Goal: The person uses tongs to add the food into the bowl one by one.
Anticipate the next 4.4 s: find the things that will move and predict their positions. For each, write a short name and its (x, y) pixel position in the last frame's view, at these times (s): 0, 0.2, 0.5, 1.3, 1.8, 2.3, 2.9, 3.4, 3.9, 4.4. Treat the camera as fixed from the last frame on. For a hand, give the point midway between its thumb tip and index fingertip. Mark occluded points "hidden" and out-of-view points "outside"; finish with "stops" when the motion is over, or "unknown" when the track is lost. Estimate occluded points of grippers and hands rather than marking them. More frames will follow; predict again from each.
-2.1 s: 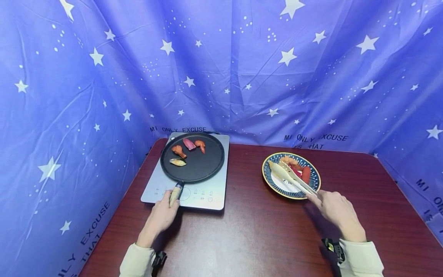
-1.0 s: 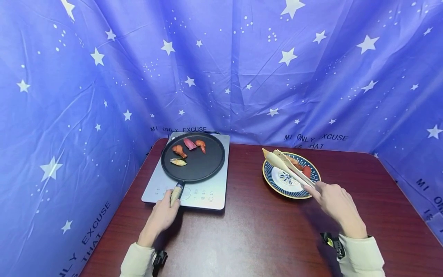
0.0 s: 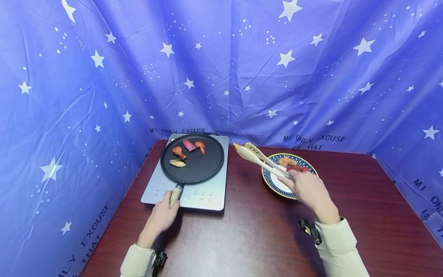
cream-tipped kitchen tongs: (267, 164) (257, 163) (245, 163) (230, 168) (226, 171) (225, 170) (224, 169) (224, 167) (222, 165) (221, 164)
yellow-orange food slice: (241, 148) (232, 149) (221, 151) (205, 159) (202, 162) (202, 162) (202, 160) (202, 158) stops
right hand: (291, 182) (283, 180) (271, 180) (253, 182) (248, 183) (246, 182) (243, 180) (242, 178) (241, 176) (240, 174)

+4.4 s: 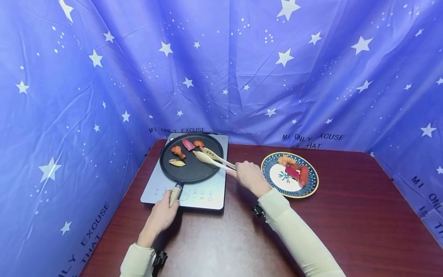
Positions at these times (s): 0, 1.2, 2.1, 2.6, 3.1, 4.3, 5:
cream-tipped kitchen tongs: (220, 163) (218, 157) (218, 154) (218, 153) (220, 153) (275, 167) (302, 175)
right hand: (239, 173) (236, 166) (235, 162) (233, 162) (238, 160) (295, 177) (324, 189)

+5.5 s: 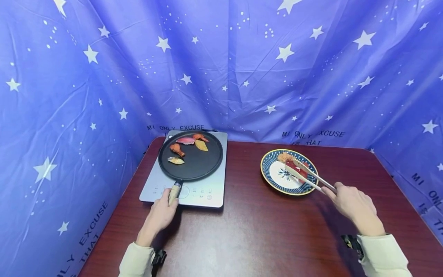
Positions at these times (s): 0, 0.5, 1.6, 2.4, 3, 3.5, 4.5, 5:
cream-tipped kitchen tongs: (311, 178) (307, 180) (304, 181) (303, 182) (301, 178) (299, 173) (276, 165) (258, 161)
dark red meat slice: (292, 167) (290, 170) (287, 170) (286, 171) (284, 165) (280, 160) (254, 151) (239, 149)
right hand: (336, 193) (331, 194) (326, 198) (327, 199) (326, 196) (322, 192) (301, 182) (284, 178)

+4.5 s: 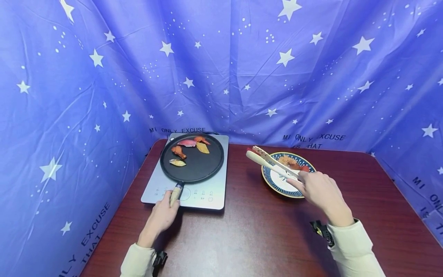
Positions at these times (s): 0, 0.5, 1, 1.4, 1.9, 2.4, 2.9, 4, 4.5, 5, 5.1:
cream-tipped kitchen tongs: (277, 167) (259, 163) (245, 165) (237, 166) (231, 169) (228, 170) (227, 171) (222, 169) stops
dark red meat slice: (255, 153) (240, 151) (225, 154) (216, 156) (212, 160) (210, 163) (209, 164) (205, 160) stops
right hand: (302, 184) (284, 180) (271, 180) (263, 181) (255, 182) (251, 183) (248, 184) (241, 180) (239, 179) stops

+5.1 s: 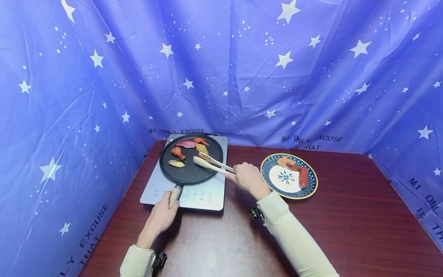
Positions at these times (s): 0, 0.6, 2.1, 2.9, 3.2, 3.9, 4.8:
cream-tipped kitchen tongs: (219, 167) (218, 165) (212, 160) (210, 161) (213, 159) (240, 158) (285, 163)
dark red meat slice: (203, 158) (201, 157) (196, 152) stops
right hand: (236, 177) (235, 175) (228, 170) (226, 170) (232, 170) (260, 172) (308, 173)

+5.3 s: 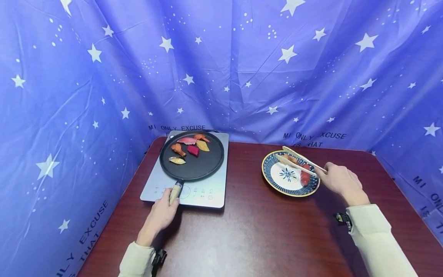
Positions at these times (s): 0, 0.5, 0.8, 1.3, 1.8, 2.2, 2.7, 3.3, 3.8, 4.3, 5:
cream-tipped kitchen tongs: (305, 165) (305, 166) (304, 167) (302, 167) (302, 171) (299, 170) (298, 170) (298, 173) (298, 171) (297, 167) (293, 162)
pale orange shrimp: (287, 158) (287, 158) (286, 158) (282, 159) (282, 160) (281, 158) (281, 159) (281, 160) (280, 155) (279, 151) (274, 144)
right hand: (326, 171) (328, 173) (327, 171) (325, 170) (325, 179) (317, 181) (318, 183) (318, 188) (320, 188) (320, 186) (315, 182)

